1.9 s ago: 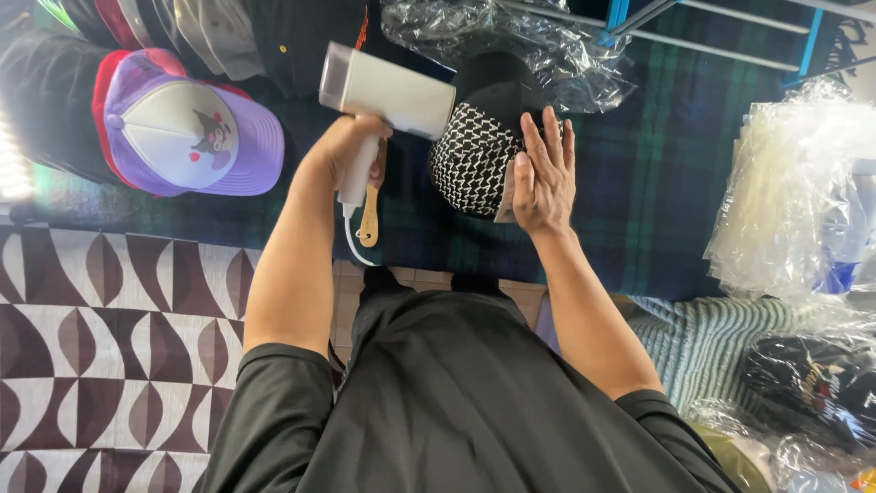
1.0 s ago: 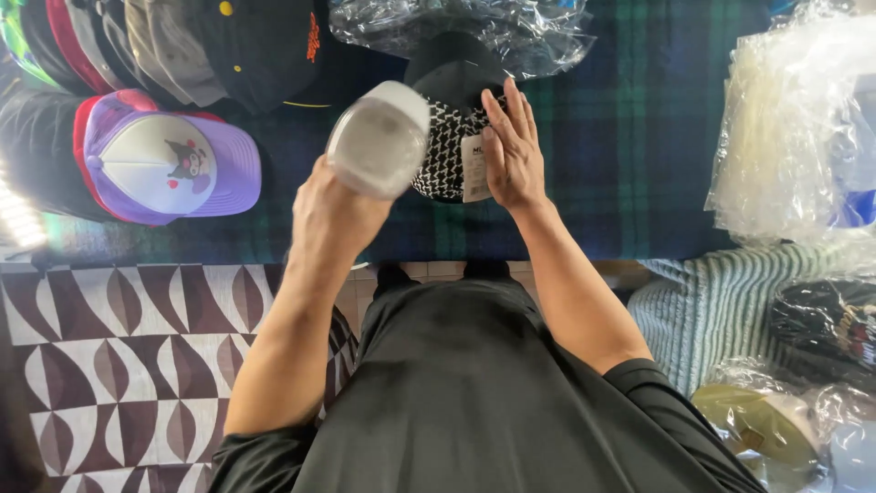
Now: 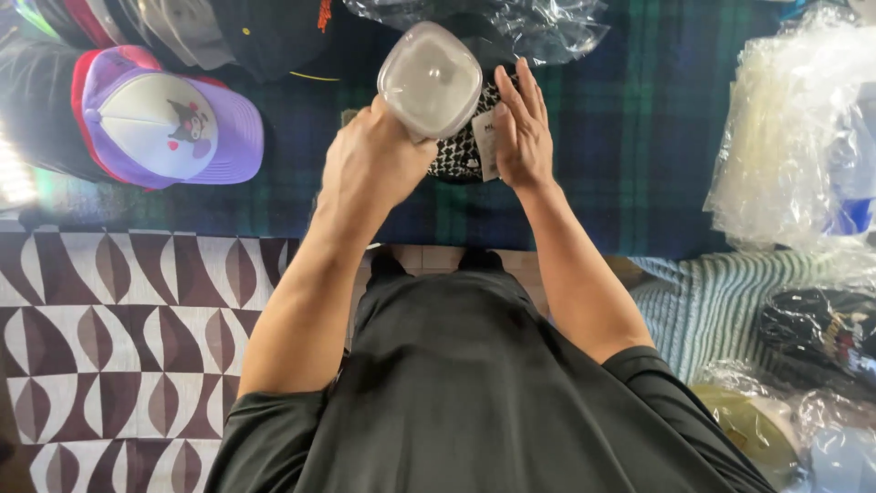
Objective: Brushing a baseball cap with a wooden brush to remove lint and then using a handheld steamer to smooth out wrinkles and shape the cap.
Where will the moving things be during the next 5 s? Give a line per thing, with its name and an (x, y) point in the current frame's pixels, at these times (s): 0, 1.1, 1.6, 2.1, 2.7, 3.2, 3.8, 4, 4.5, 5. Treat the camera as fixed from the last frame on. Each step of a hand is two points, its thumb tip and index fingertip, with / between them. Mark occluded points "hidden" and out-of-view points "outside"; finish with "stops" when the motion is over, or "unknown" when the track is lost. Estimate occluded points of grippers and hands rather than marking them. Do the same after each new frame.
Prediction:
white handheld steamer: (430, 82) (368, 170) (345, 121) (379, 76) (349, 29) (364, 174) (411, 135) (378, 190) (433, 190) (607, 163)
left hand: (421, 137)/(398, 120) (389, 199)/(391, 206) (360, 150)/(355, 159) (391, 134)/(362, 126) (350, 64)/(342, 69) (386, 194)/(386, 207) (414, 182)/(389, 152) (390, 229)/(337, 172) (427, 250)/(428, 234) (505, 193)/(487, 133)
right hand: (504, 109)/(500, 70) (509, 110)/(505, 71) (505, 110)/(503, 72) (501, 111)/(500, 74) (499, 112)/(493, 78) (496, 116)/(500, 77) (505, 114)/(498, 79) (505, 117)/(499, 78) (448, 283)/(453, 214) (575, 198)/(553, 229)

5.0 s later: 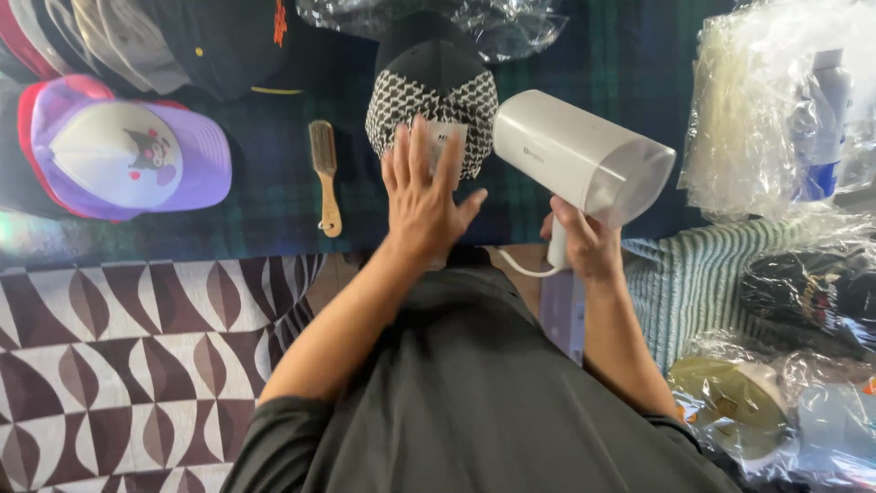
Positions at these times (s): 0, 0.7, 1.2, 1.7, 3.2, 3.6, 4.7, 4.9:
white handheld steamer: (580, 155) (532, 164) (521, 130) (519, 130) (548, 170) (536, 129) (571, 48) (567, 87)
left hand: (483, 192)/(458, 134) (420, 139)/(416, 82) (430, 74)/(397, 27) (432, 72)/(425, 48) (422, 74)/(417, 51) stops
right hand: (551, 192)/(533, 224) (529, 211)/(526, 217) (517, 182)/(532, 177) (511, 185)/(530, 171) (537, 202)/(527, 215) (524, 177)/(527, 174) (576, 78)/(568, 92) (571, 121)/(563, 137)

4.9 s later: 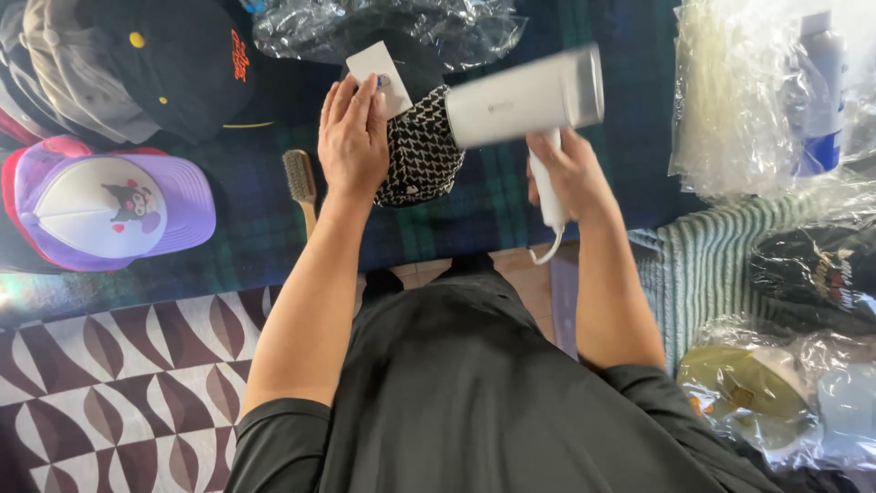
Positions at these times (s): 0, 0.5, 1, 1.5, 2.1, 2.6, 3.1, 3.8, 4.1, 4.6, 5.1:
white handheld steamer: (524, 97) (520, 99) (514, 92) (522, 123) (527, 161) (511, 146) (491, 159) (471, 103) (487, 175) (519, 171) (523, 152)
right hand: (531, 133)/(529, 147) (529, 122)/(525, 143) (526, 111)/(518, 139) (530, 145)/(523, 164) (529, 194)/(522, 197) (508, 189)/(519, 202) (482, 211)/(504, 189) (459, 163)/(486, 130) (482, 226)/(497, 212) (506, 211)/(505, 195) (528, 174)/(514, 189)

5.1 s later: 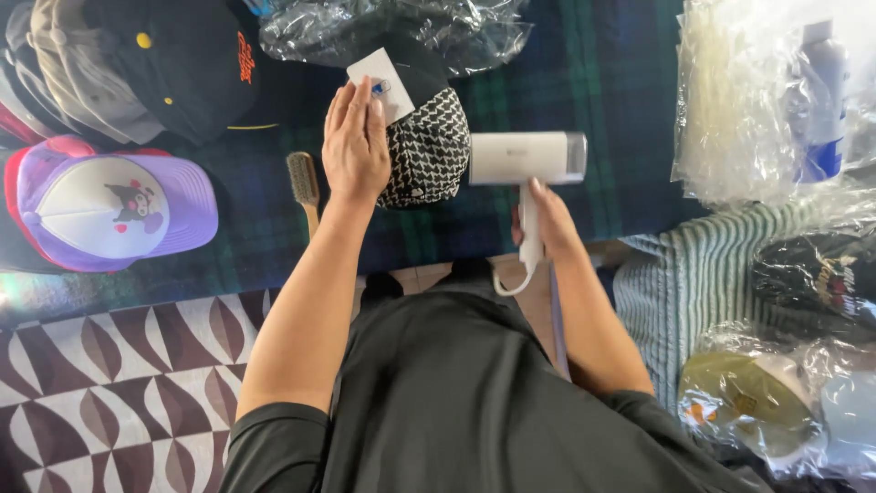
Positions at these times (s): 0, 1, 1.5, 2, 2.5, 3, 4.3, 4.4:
white handheld steamer: (526, 157) (531, 72) (512, 198) (500, 176) (419, 209) (392, 206) (285, 167) (260, 145)
left hand: (375, 109)/(365, 79) (381, 106)/(368, 75) (383, 108)/(365, 74) (383, 109)/(352, 73) (466, 273)/(462, 257) (394, 259)/(370, 224) (310, 204)/(300, 182) (286, 184)/(288, 182)
right hand: (530, 179)/(516, 193) (540, 99)/(535, 118) (506, 238)/(504, 251) (494, 222)/(508, 231) (429, 291)/(434, 265) (451, 149)/(448, 123) (448, 130)/(453, 98) (445, 127)/(451, 94)

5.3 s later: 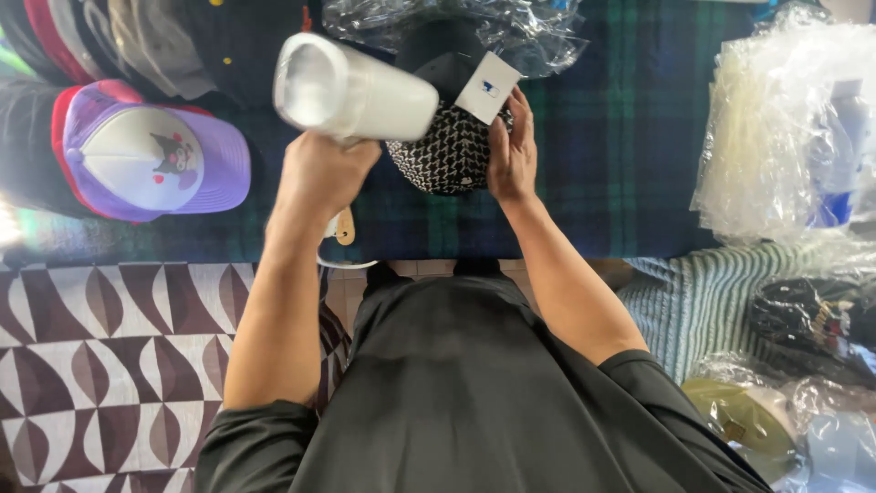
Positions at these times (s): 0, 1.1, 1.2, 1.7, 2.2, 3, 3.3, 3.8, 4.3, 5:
white handheld steamer: (355, 93) (394, 219) (457, 217) (595, 177) (573, 144) stops
black baseball cap with white patterned back: (453, 112) (453, 112) (453, 112) (453, 112) (453, 112) (455, 106) (495, 90) (504, 214) (469, 78) (452, 152)
left hand: (363, 151)/(355, 167) (387, 272)/(412, 257) (424, 260)/(443, 246) (553, 246)/(556, 196) (414, 204)/(424, 202) (392, 132)/(391, 132) (421, 166)/(413, 160) (394, 209)/(392, 149) (437, 162)/(411, 149) (422, 234)/(388, 204)
right hand: (499, 124)/(507, 94) (534, 171)/(520, 173) (546, 218)/(517, 200) (530, 197)/(560, 183) (554, 180)/(600, 140) (520, 117)/(516, 105) (572, 81)/(567, 64) (530, 113)/(516, 100) (511, 147)/(514, 131) (488, 207)/(499, 190)

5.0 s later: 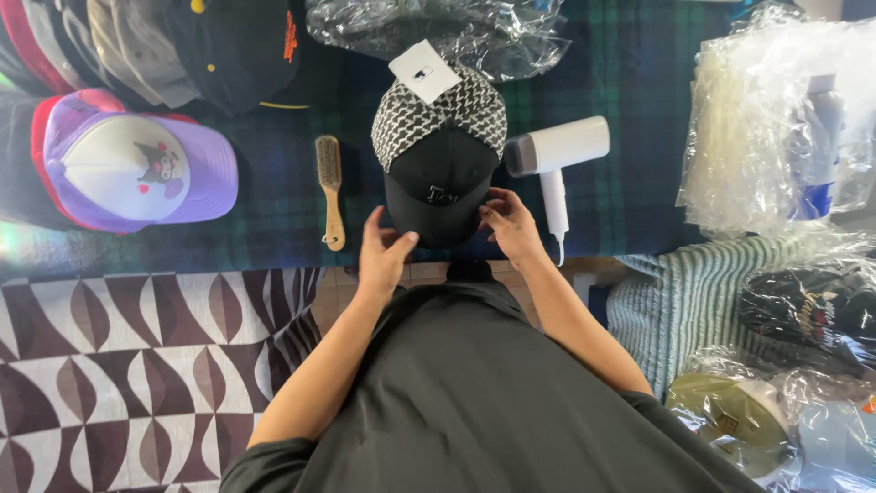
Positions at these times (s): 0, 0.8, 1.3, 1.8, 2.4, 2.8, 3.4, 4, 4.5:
white handheld steamer: (558, 147) (558, 147) (558, 147) (570, 139) (368, 190) (419, 185) (420, 162) (384, 237) (387, 236)
left hand: (413, 235)/(378, 206) (394, 87)/(394, 59) (379, 135)/(367, 108) (382, 174)/(372, 151) (403, 250)/(396, 233) (423, 228)/(391, 163) (414, 202)/(381, 179) (410, 235)/(361, 180) (414, 235)/(368, 186)
right hand: (478, 206)/(488, 189) (495, 74)/(470, 72) (548, 171)/(574, 160) (555, 192)/(569, 175) (464, 229)/(470, 227) (473, 89)/(463, 69) (468, 94)/(460, 73) stops

